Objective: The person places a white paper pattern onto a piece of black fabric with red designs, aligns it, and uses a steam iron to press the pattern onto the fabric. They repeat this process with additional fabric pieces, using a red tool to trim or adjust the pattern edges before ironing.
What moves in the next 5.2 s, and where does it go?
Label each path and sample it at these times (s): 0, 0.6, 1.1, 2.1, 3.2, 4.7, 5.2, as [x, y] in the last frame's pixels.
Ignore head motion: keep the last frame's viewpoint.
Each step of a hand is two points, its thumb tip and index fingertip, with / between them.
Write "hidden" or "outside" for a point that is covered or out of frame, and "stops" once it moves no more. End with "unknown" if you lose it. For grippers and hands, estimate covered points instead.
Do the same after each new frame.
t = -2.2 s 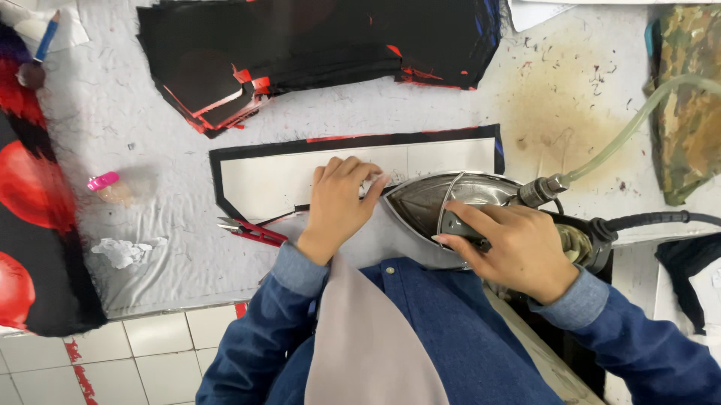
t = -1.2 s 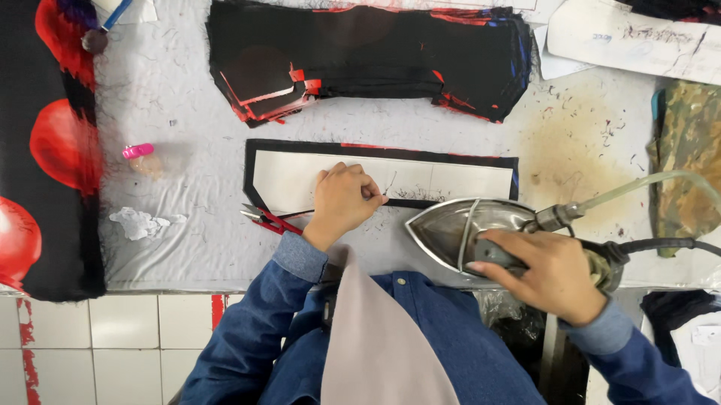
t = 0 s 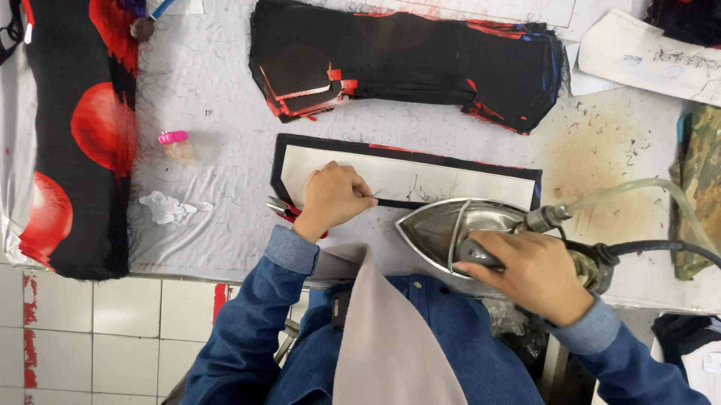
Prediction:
steam iron: [490, 245] [452, 231] [442, 229] [444, 213] [663, 212] stops
white paper pattern: [406, 180] [406, 180] [406, 180] [406, 180] [400, 175] [350, 254] [350, 254]
black fabric piece with red designs: [406, 154] [406, 154] [406, 154] [406, 154] [397, 192] [417, 58] [417, 58]
left hand: [372, 202]/[368, 199] [346, 202]/[340, 201] [347, 196]/[336, 193] [349, 201]/[309, 157] [302, 203]/[285, 169] [167, 164]/[155, 132] [168, 147]/[159, 139]
right hand: [462, 266]/[472, 239] [416, 239]/[434, 218] [424, 251]/[439, 226] [418, 224]/[437, 202] [471, 172]/[486, 172] [452, 146]/[466, 119] [450, 150]/[446, 141]

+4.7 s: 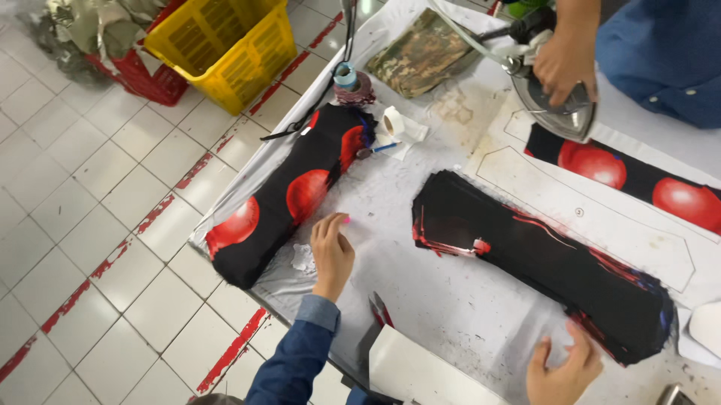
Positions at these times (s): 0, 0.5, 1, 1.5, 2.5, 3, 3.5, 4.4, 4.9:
black fabric piece with red designs: [293, 191] [293, 191] [292, 187] [291, 195] [474, 385] [471, 376] [508, 383] [464, 397] [464, 396]
black fabric piece with red circles: hidden hidden hidden hidden [312, 208] [297, 190] stops
left hand: [337, 239]/[347, 218] [338, 227]/[337, 220] [261, 226]/[261, 223] [270, 220]/[274, 222] [367, 224]/[359, 209] [400, 187]/[404, 180] [484, 380]/[478, 386] outside outside
right hand: [549, 340]/[570, 325] [542, 342]/[541, 333] [541, 340]/[536, 330] [547, 354]/[541, 340] [518, 397]/[506, 377] [510, 388]/[508, 368] outside outside outside

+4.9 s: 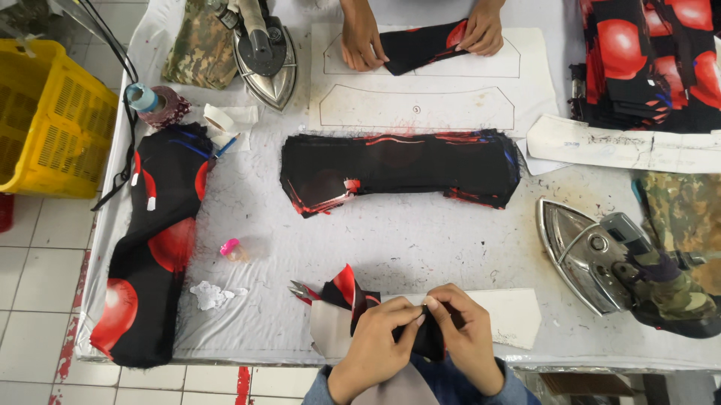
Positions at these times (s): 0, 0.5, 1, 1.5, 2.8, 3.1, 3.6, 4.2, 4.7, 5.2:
black fabric piece with red designs: [389, 315] [392, 314] [372, 331] [295, 335] [174, 315] [356, 244] [468, 196] [434, 239] [435, 221] [420, 228]
left hand: [421, 317]/[422, 325] [412, 319]/[412, 326] [393, 319]/[399, 314] [358, 329]/[355, 340] [243, 304]/[249, 291] [408, 309]/[419, 307] [321, 267]/[344, 257] [329, 245]/[310, 246] [321, 236]/[311, 240] [394, 281]/[362, 245]
right hand: [430, 300]/[425, 309] [412, 297]/[414, 310] [399, 304]/[388, 307] [363, 313]/[362, 320] [408, 306]/[415, 292] [424, 347]/[411, 270] [546, 265]/[521, 257] [501, 321]/[532, 299] [481, 284]/[496, 256] [479, 285]/[495, 256]

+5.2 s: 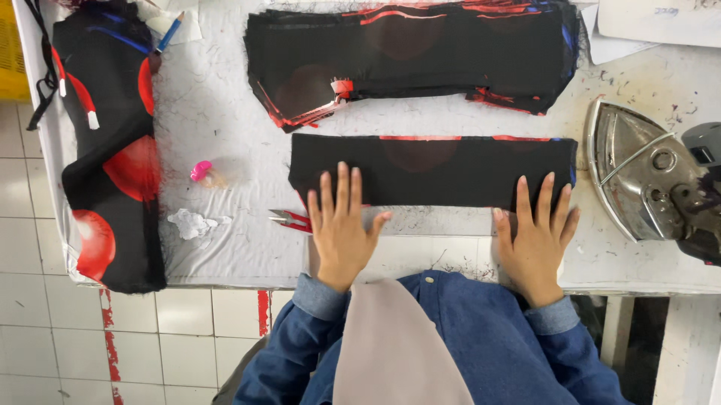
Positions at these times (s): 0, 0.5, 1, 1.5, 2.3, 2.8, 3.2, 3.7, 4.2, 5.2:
white paper pattern: [428, 253] [428, 253] [428, 253] [432, 260] [425, 206] [432, 169] [433, 171] [429, 169] [427, 170] [436, 173]
left hand: [394, 214]/[356, 170] [326, 197]/[289, 174] [301, 214]/[273, 191] [331, 285]/[316, 281] [301, 204]/[301, 203] [317, 178]/[305, 179] [324, 183]/[307, 183] [322, 180]/[304, 183] [327, 182]/[301, 164] [293, 165]/[291, 170]
right hand: [497, 214]/[521, 180] [502, 214]/[534, 184] [542, 261]/[582, 245] [530, 266]/[581, 247] [538, 226]/[549, 222] [540, 172]/[557, 170] [543, 177]/[562, 177] [540, 178]/[574, 176] [539, 217]/[539, 203] [540, 220]/[538, 204]

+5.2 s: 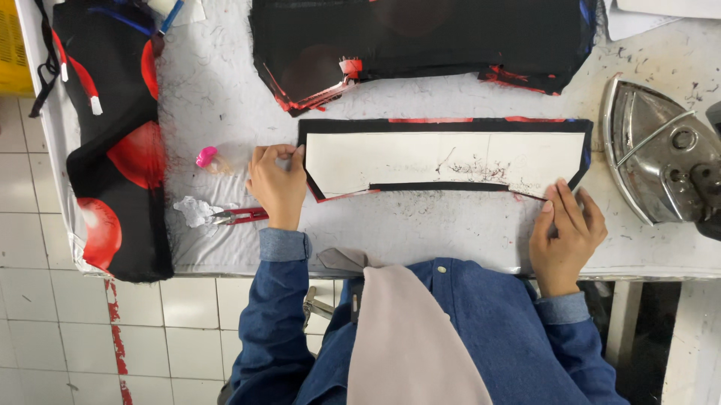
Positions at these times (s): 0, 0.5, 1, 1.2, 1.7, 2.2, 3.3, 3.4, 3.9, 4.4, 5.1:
red thread snips: [240, 215] [240, 215] [240, 215] [240, 215] [289, 216] [518, 218] [515, 195] [512, 195] [513, 194] [520, 206] [385, 215]
left hand: [299, 150]/[297, 155] [335, 174]/[334, 153] [368, 191]/[353, 167] [323, 208]/[320, 179] [295, 220]/[291, 210] [493, 229]/[514, 216] [509, 192]/[530, 167] [508, 193]/[529, 168] [507, 193]/[530, 170] [508, 194]/[531, 173] [368, 209]/[367, 181]
right hand: [553, 203]/[551, 187] [547, 205]/[546, 189] [547, 203]/[546, 186] [557, 207]/[567, 185] [576, 220]/[567, 205] [517, 224]/[504, 217] [522, 199]/[501, 220] [517, 200]/[498, 220] [521, 196]/[502, 218] [529, 209]/[505, 228] [395, 213]/[378, 241]

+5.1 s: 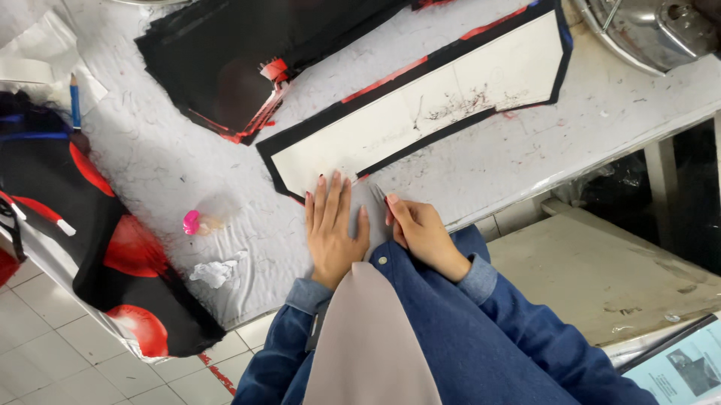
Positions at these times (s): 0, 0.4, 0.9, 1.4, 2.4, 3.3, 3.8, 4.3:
steam iron: [659, 28] [659, 28] [659, 28] [659, 28] [659, 28] [659, 28] [588, 110] [544, 113]
red thread snips: [382, 199] [366, 194] [367, 191] [368, 187] [279, 236] [273, 242] stops
left hand: [362, 206]/[348, 180] [355, 205]/[346, 179] [353, 206]/[344, 180] [353, 205]/[343, 180] [265, 214]/[265, 200] [472, 113]/[464, 124] [470, 114]/[464, 128] [433, 138]/[420, 148]
right hand: [390, 195]/[387, 228] [365, 190]/[362, 226] [363, 188]/[364, 223] [361, 184]/[363, 219] [488, 151]/[479, 144] outside [602, 164]/[602, 116] [526, 146]/[548, 106]

